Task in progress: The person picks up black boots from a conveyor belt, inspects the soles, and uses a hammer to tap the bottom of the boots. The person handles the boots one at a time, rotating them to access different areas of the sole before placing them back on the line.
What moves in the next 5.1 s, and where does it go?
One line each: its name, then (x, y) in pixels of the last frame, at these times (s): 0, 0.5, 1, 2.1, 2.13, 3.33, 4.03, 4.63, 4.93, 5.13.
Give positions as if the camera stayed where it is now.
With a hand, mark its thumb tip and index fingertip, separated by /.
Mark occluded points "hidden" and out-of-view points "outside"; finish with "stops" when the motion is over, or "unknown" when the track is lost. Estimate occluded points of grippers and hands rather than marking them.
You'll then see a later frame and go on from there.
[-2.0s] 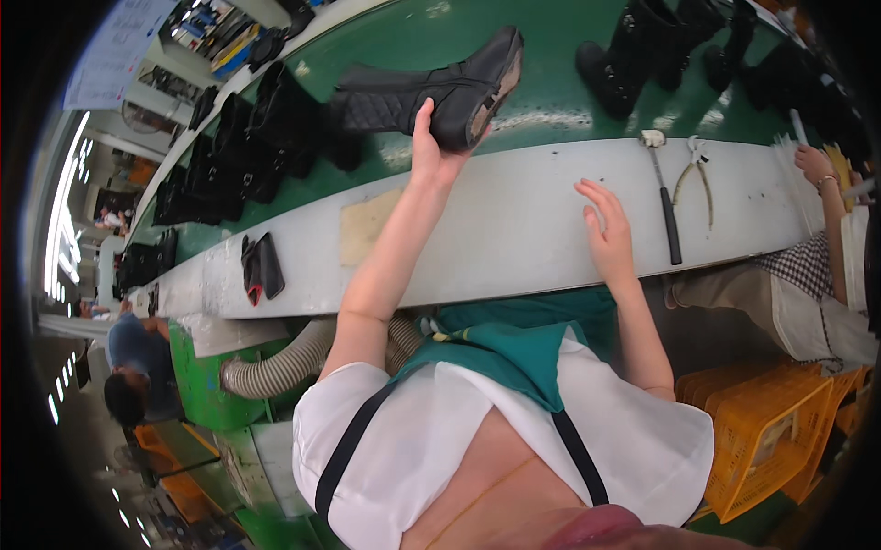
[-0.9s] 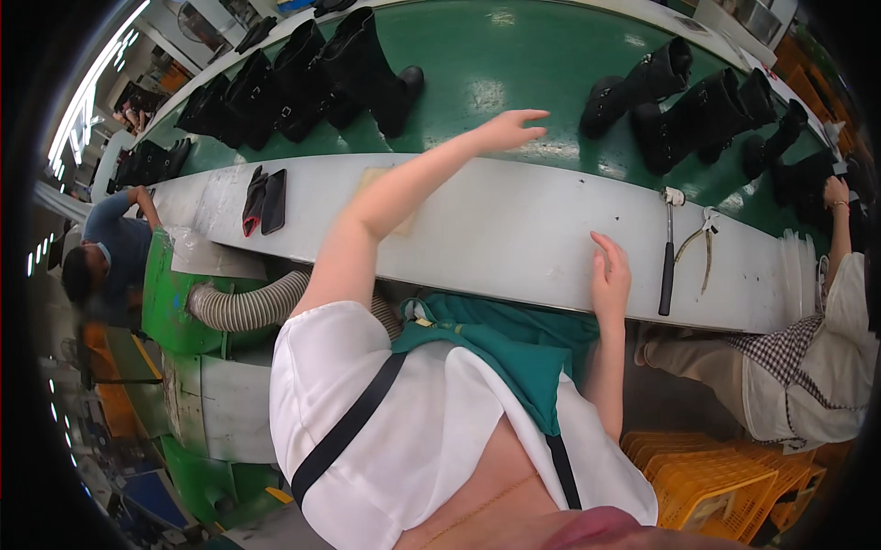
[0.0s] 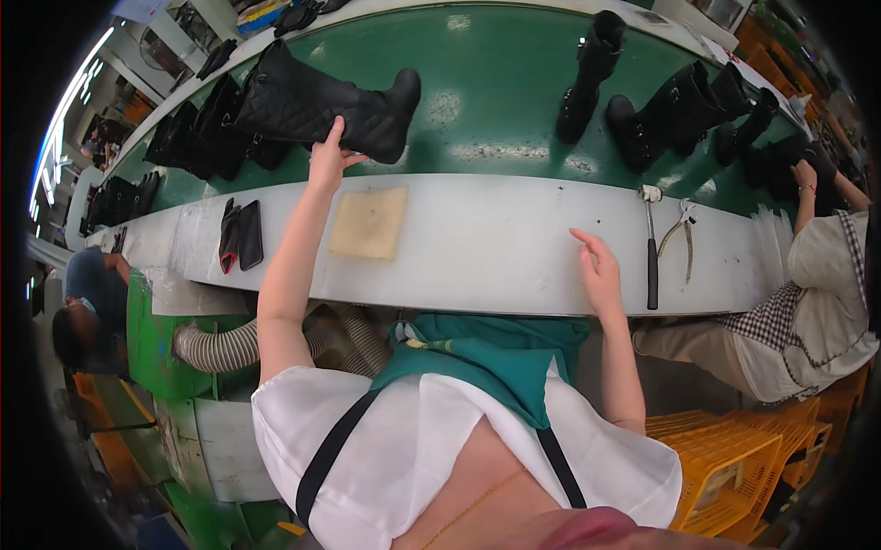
black buckled boot: (328, 107) (511, 162) (434, 217) (487, 231) (485, 231) (471, 153) (498, 163) (496, 184) (520, 188) (523, 200)
left hand: (341, 117)/(349, 123) (497, 238)/(494, 200) (468, 202)/(454, 164) (506, 211)/(489, 158) (505, 210)/(488, 158) (473, 185)/(521, 189) (456, 271)/(445, 233) (489, 242)/(472, 228) (499, 266)/(479, 248) (502, 270)/(493, 218)
right hand: (582, 248)/(573, 232) (534, 140)/(512, 143) (579, 198)/(575, 243) (610, 194)/(612, 211) (609, 194)/(611, 210) (532, 100)/(503, 107) (494, 139)/(473, 140) (653, 251)/(674, 238) (647, 252)/(666, 237) (658, 248)/(669, 244)

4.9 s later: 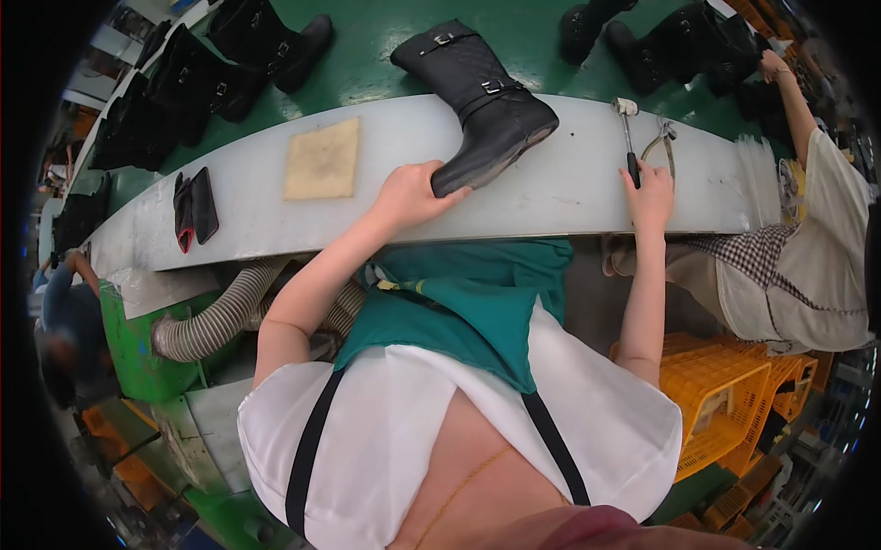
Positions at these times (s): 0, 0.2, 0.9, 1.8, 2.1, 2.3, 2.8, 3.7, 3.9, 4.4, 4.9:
black buckled boot: (482, 99) (479, 103) (467, 94) (484, 99) (484, 103) (481, 102) (481, 100) (480, 97) (483, 95) (474, 84) (571, 6)
black-handled hammer with white-wrapped head: (630, 153) (636, 149) (563, 149) (554, 193) (544, 217) (621, 198) (542, 219) (603, 160) (620, 130) (582, 159) (582, 159)
left hand: (466, 194)/(442, 176) (468, 197)/(454, 143) (465, 149)/(456, 128) (485, 192)/(446, 185) stops
right hand: (625, 172)/(644, 158) (637, 169)/(647, 165) (590, 187)/(590, 143) (582, 226)/(579, 188) (557, 253)/(564, 217) (610, 248)/(624, 205) (551, 256)/(553, 219) (606, 205)/(614, 170) (634, 149)/(632, 123) (500, 58)/(502, 79) (578, 34)/(592, 35)

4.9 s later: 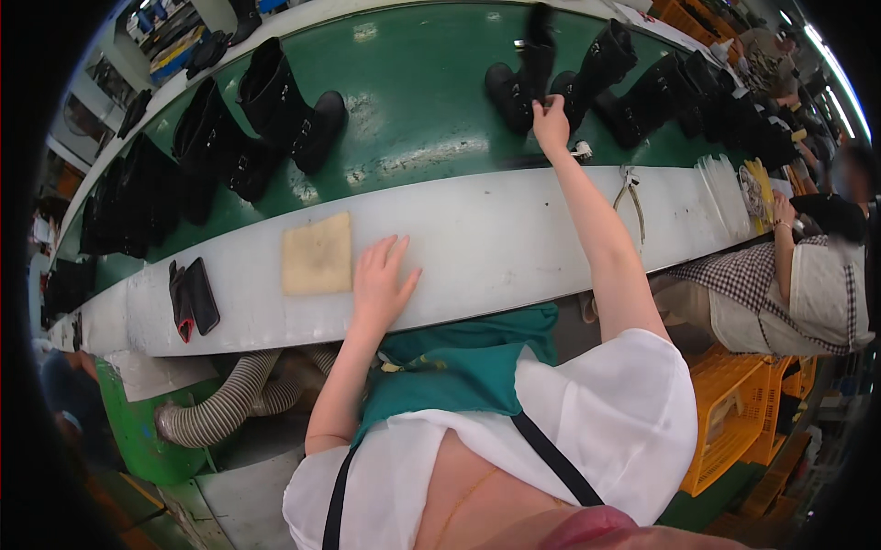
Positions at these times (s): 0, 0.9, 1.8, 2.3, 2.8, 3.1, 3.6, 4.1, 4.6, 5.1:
black buckled boot: (599, 69) (610, 69) (630, 81) stops
black buckled boot: (524, 71) (569, 73) stops
black buckled boot: (289, 107) (289, 107) (289, 107) (289, 107) (289, 107) (289, 107) (289, 107) (289, 107) (323, 101) (329, 148)
left hand: (414, 272)/(405, 238) (409, 271)/(403, 246) (384, 263)/(382, 243) (386, 263)/(384, 241) (388, 263)/(386, 242) (395, 266)/(393, 242) (397, 269)/(395, 250) (402, 258)/(390, 228) (331, 119)/(326, 119) (323, 163)/(343, 157)
right hand: (534, 100)/(547, 98) (576, 108)/(576, 89) (767, 462)/(698, 443) (765, 474)/(697, 461) (782, 451)/(707, 441) (582, 374)/(537, 352) (443, 315)/(452, 328) (449, 316)/(457, 326) (492, 249)/(488, 225) (545, 223)/(542, 190)

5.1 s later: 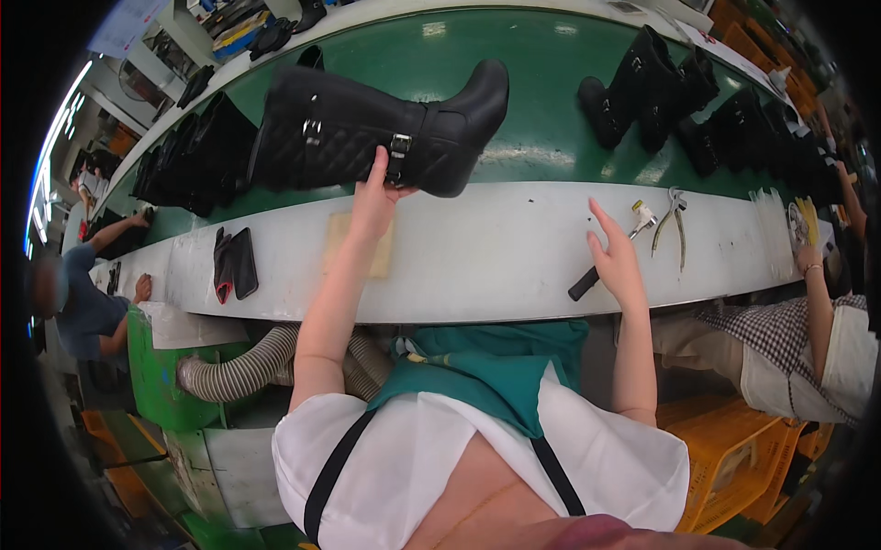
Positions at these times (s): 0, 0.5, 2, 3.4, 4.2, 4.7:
black buckled boot: (385, 133) (430, 196) (388, 214) (380, 223) (398, 226) (397, 229)
black buckled boot: (311, 59) (311, 59) (311, 59) (311, 59) (311, 59) (332, 112)
left hand: (380, 147)/(400, 144) (398, 207)/(450, 197) (366, 242)/(388, 220) unknown
right hand: (592, 237)/(593, 203) (566, 185)/(563, 149) (441, 225)/(443, 170) (457, 161)/(430, 133) (441, 181)/(444, 147) (441, 184)/(445, 147)

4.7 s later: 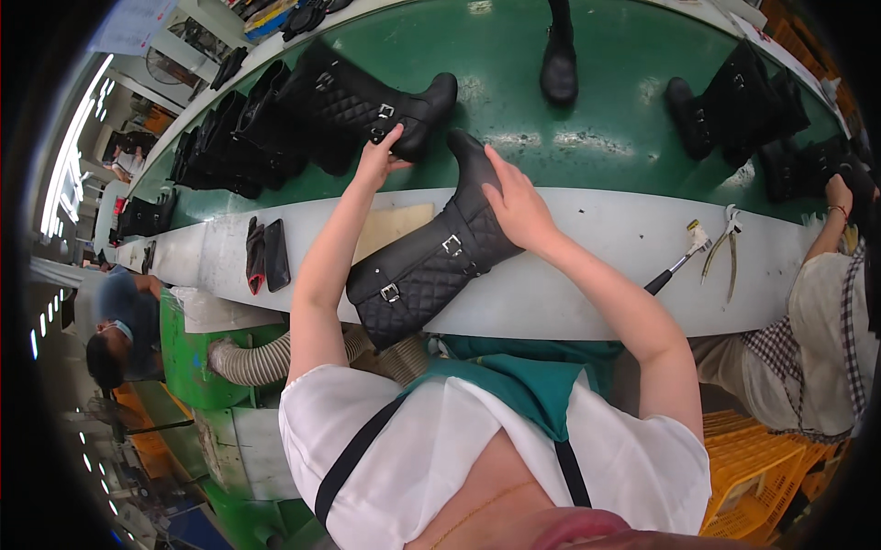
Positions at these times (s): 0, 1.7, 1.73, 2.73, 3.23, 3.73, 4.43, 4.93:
black buckled boot: (438, 247) (450, 244) (452, 239) (467, 258) stops
black buckled boot: (369, 104) (426, 200) stops
black-handled hammer with white-wrapped head: (669, 272) (669, 272) (669, 272) (616, 275) (688, 264) (601, 283) (605, 286) (652, 264)
left hand: (400, 127)/(402, 131) (504, 185)/(454, 130) (510, 182)/(459, 128) (544, 268)/(538, 207) (545, 270)/(541, 210) stops
right hand: (487, 189)/(493, 149) (639, 269)/(668, 238) (640, 270)/(669, 238) (620, 323)/(627, 284) (640, 321)/(653, 276) (617, 326)/(618, 287) (613, 329)/(618, 289) (644, 309)/(661, 268)

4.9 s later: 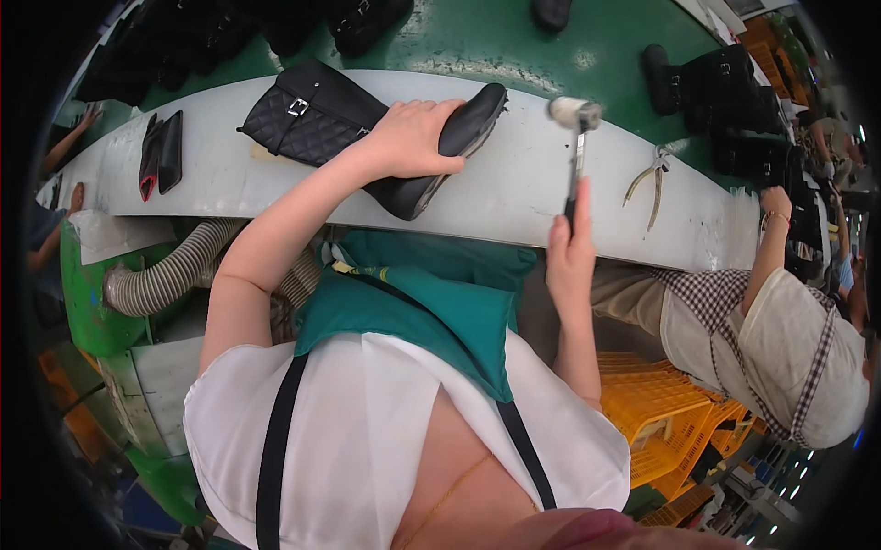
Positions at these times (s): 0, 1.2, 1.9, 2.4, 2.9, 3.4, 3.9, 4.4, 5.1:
black buckled boot: (369, 135) (381, 137) (382, 134) (382, 132) (407, 119) (659, 58) (667, 70) stops
black buckled boot: (366, 22) (366, 22) (366, 22) (366, 22) (366, 22) (366, 22) (366, 22) outside (398, 84)
black-handled hammer with white-wrapped head: (575, 170) (595, 196) stops
left hand: (458, 161)/(457, 106) (469, 164)/(471, 111) (472, 164)/(471, 110) (499, 174)/(508, 126) (522, 282)/(554, 251) (406, 205)/(418, 187) (401, 202)/(411, 175) (417, 23)/(388, 13) (368, 107)/(419, 93)
right hand: (561, 216)/(584, 177) (506, 188)/(482, 145) (526, 173)/(522, 133) (370, 111)/(398, 67) (437, 104)/(443, 85) (647, 20)/(643, 31) (683, 77)/(675, 69) (612, 193)/(609, 165) (545, 132)/(531, 94)

